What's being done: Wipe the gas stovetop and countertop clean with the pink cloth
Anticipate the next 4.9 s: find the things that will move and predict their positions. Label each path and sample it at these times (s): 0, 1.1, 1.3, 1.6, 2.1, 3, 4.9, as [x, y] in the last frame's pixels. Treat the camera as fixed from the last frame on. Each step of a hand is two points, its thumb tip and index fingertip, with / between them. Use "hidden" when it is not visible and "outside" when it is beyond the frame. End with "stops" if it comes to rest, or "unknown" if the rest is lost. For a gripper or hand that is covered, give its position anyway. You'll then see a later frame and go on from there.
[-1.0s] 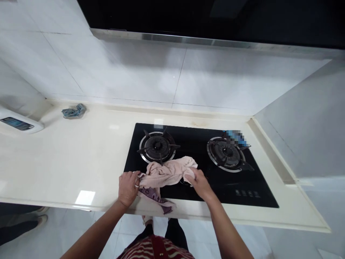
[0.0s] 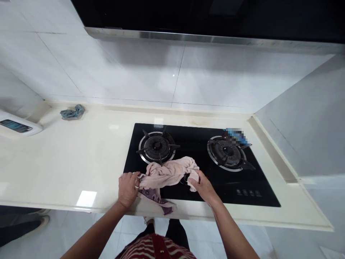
pink cloth with purple print: [164, 176] [167, 190] [184, 193] [182, 192] [178, 186] [186, 189] [177, 199]
left hand: [137, 180]/[139, 174] [160, 201]/[164, 181] [174, 204]/[181, 188] [164, 193]/[166, 184] [174, 207]/[177, 192] [183, 212]/[180, 203] [158, 205]/[162, 197]
right hand: [190, 176]/[190, 171] [182, 193]/[178, 186] [210, 195]/[206, 192] [215, 190]/[210, 186] [190, 164]/[188, 160] [208, 161]/[203, 166] [199, 197]/[197, 190]

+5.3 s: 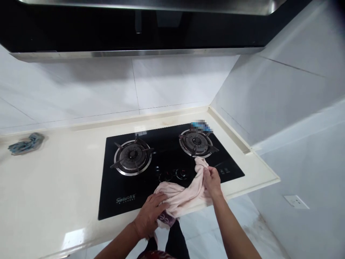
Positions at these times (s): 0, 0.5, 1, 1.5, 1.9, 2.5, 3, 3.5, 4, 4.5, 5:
pink cloth with purple print: [181, 196] [181, 196] [178, 196] [177, 198] [172, 200] [166, 205] [164, 201] [200, 169] [179, 155] [165, 131] [178, 129]
right hand: [206, 168]/[205, 169] [191, 166]/[194, 168] [186, 171]/[189, 173] [187, 176]/[186, 171] [172, 177]/[169, 170] [168, 196]/[163, 191] [164, 208]/[162, 194] [200, 169]/[199, 168] [172, 155]/[171, 153] [171, 114]/[169, 118] [174, 133]/[175, 127]

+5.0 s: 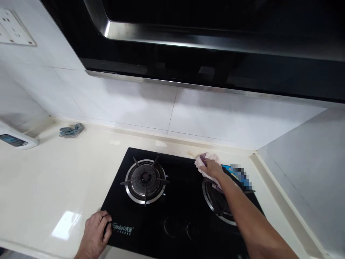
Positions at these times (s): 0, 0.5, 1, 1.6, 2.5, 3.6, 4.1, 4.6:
pink cloth with purple print: [207, 165] [175, 166] [180, 200] [160, 234] hidden [207, 214] outside outside
right hand: [200, 168]/[203, 161] [170, 176]/[167, 165] [169, 212]/[173, 201] outside/[154, 241] unknown

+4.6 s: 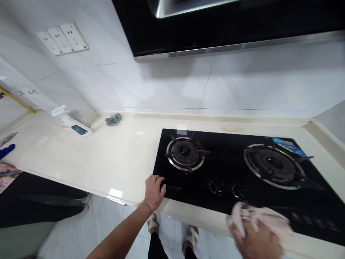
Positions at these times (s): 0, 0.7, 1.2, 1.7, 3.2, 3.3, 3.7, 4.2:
pink cloth with purple print: [259, 222] [143, 173] [197, 192] [153, 177] [155, 179] hidden hidden hidden
white spray bottle: [74, 126] [74, 126] [74, 126] [74, 126] [74, 126] [74, 126] [73, 127] [83, 128]
left hand: [163, 184]/[163, 178] [131, 183]/[132, 170] [162, 202]/[172, 190] [141, 202]/[147, 185] [131, 186]/[132, 179] [102, 162]/[102, 160] [73, 131]/[62, 131] [90, 130]/[85, 129]
right hand: [222, 218]/[225, 214] [134, 177]/[133, 170] [195, 192]/[199, 187] [140, 187]/[143, 176] [148, 185]/[147, 180] unknown

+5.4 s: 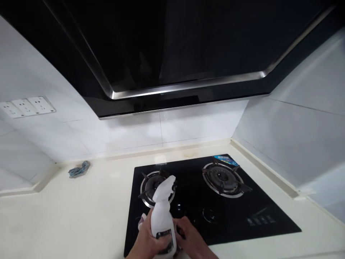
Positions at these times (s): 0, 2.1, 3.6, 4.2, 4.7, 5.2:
white spray bottle: [162, 218] [176, 190] [176, 177] [178, 178] [183, 178] [184, 176]
left hand: [170, 235]/[164, 209] [187, 206]/[183, 195] [193, 184]/[188, 179] [194, 185]/[189, 180] [199, 186]/[195, 182] [200, 184]/[195, 178]

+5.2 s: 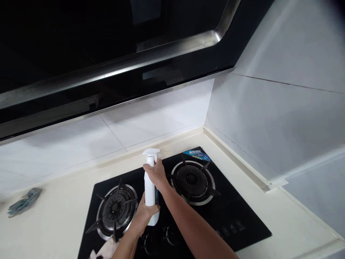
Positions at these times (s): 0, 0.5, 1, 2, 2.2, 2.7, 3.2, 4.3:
white spray bottle: [151, 189] [150, 188] [150, 189] [152, 191] [151, 191] [149, 189] [148, 188] [137, 202]
left hand: [159, 207]/[155, 198] [159, 205]/[153, 195] [160, 206]/[153, 196] [160, 210]/[156, 197] [160, 211]/[156, 198] [157, 209]/[154, 198] [156, 207]/[152, 195] [147, 219]/[141, 207]
right hand: [146, 166]/[152, 163] [142, 166]/[148, 163] [142, 166]/[145, 167] unknown

